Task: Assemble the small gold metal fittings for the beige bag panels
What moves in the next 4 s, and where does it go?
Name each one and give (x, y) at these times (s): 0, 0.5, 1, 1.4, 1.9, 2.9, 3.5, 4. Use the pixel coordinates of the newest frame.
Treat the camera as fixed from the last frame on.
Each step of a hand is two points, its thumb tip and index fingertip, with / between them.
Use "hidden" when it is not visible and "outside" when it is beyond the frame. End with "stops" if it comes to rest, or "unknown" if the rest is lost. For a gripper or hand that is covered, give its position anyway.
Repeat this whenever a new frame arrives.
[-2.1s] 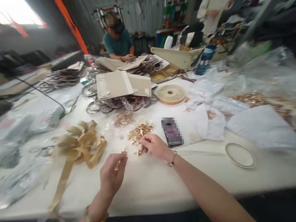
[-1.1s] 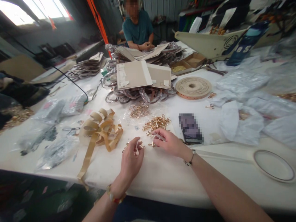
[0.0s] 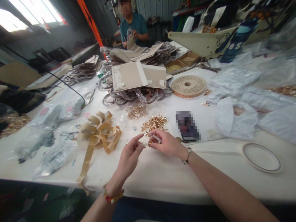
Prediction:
left hand: (143, 144)/(143, 135) (145, 146)/(144, 137) (138, 145)/(135, 144) (141, 147)/(137, 138) (143, 149)/(143, 151) (142, 147)/(144, 147) (140, 147)/(139, 147) (145, 148)/(145, 143)

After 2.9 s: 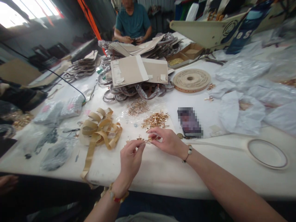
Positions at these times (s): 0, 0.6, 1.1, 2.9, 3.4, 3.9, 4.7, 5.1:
left hand: (143, 143)/(145, 143) (141, 144)/(140, 143) (146, 144)/(146, 139) (149, 142)/(152, 139) (147, 142)/(148, 140) (146, 143)/(147, 143) (146, 141)/(148, 147) (147, 145)/(149, 143)

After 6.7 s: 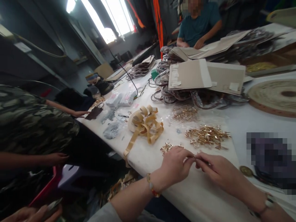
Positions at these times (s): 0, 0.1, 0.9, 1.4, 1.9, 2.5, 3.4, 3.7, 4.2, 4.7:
small gold metal fitting: (194, 157) (195, 158) (181, 148) hidden hidden hidden hidden hidden hidden hidden
left hand: (195, 159)/(195, 159) (195, 160)/(194, 162) (178, 151)/(181, 139) (180, 152)/(187, 140) (182, 154)/(193, 146) (192, 157)/(199, 146) (195, 158)/(191, 147) (196, 157)/(191, 148) (191, 157)/(194, 158) (196, 160)/(199, 156)
right hand: (196, 160)/(197, 167) (196, 160)/(198, 168) (200, 154)/(199, 151) (200, 157)/(198, 153) (200, 157)/(198, 153) (197, 159)/(199, 154) (201, 157)/(204, 150) (202, 159)/(204, 150) (203, 157)/(205, 151) (201, 156)/(202, 151)

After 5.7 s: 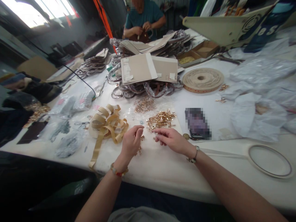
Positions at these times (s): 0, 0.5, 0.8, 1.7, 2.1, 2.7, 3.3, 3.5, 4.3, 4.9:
small gold metal fitting: (142, 128) (154, 139) (155, 139) (135, 138) hidden hidden hidden hidden hidden hidden
left hand: (143, 128)/(145, 128) (151, 139)/(153, 139) (153, 140)/(155, 137) (135, 139)/(132, 131) (137, 141)/(133, 132) (151, 142)/(150, 134) (148, 137)/(148, 136) (149, 139)/(150, 136) (151, 139)/(149, 132) (150, 140)/(153, 139)
right hand: (157, 136)/(149, 131) (155, 140)/(153, 139) (156, 141)/(157, 145) (156, 136)/(155, 134) (155, 141)/(154, 138) (153, 143)/(155, 136) (156, 137)/(159, 131) (156, 137)/(159, 130) (156, 138)/(158, 131) (156, 136)/(159, 130)

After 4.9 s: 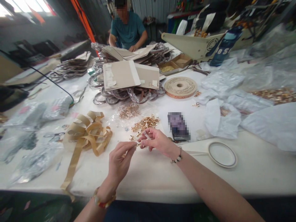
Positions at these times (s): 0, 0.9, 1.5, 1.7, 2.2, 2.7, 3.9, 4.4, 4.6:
white tape roll with loose strip: (222, 154) (222, 154) (222, 154) (222, 154) (222, 154) (222, 155) (215, 154) stops
small gold metal fitting: (139, 144) (138, 144) (138, 146) (139, 147) (131, 139) (140, 143) stops
left hand: (134, 148)/(137, 145) (137, 146)/(136, 142) (137, 146)/(139, 148) (137, 147)/(138, 150) (127, 139)/(125, 150) (139, 144)/(138, 141) (139, 147)/(140, 147) (139, 146)/(142, 144) (140, 146)/(141, 147)
right hand: (139, 142)/(143, 136) (138, 146)/(142, 137) (137, 148)/(140, 139) (136, 145)/(140, 141) (142, 142)/(139, 142) (142, 145)/(135, 131) (142, 146)/(141, 147) (143, 145)/(143, 149) (144, 145)/(143, 149)

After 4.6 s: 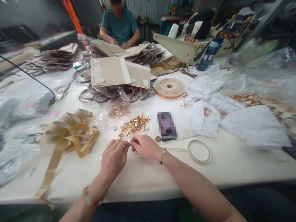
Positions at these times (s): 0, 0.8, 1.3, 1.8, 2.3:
white tape roll with loose strip: (199, 151) (199, 151) (199, 151) (199, 151) (191, 151)
small gold metal fitting: hidden (129, 144) (129, 144) (129, 144) (128, 137)
left hand: (128, 145)/(130, 146) (106, 146)/(98, 135) (102, 152)/(102, 138) (104, 148)/(99, 135) (129, 142)/(120, 131)
right hand: (132, 144)/(131, 148) (131, 141)/(129, 137) (131, 140)/(129, 134) (131, 142)/(129, 136) (126, 140)/(131, 134)

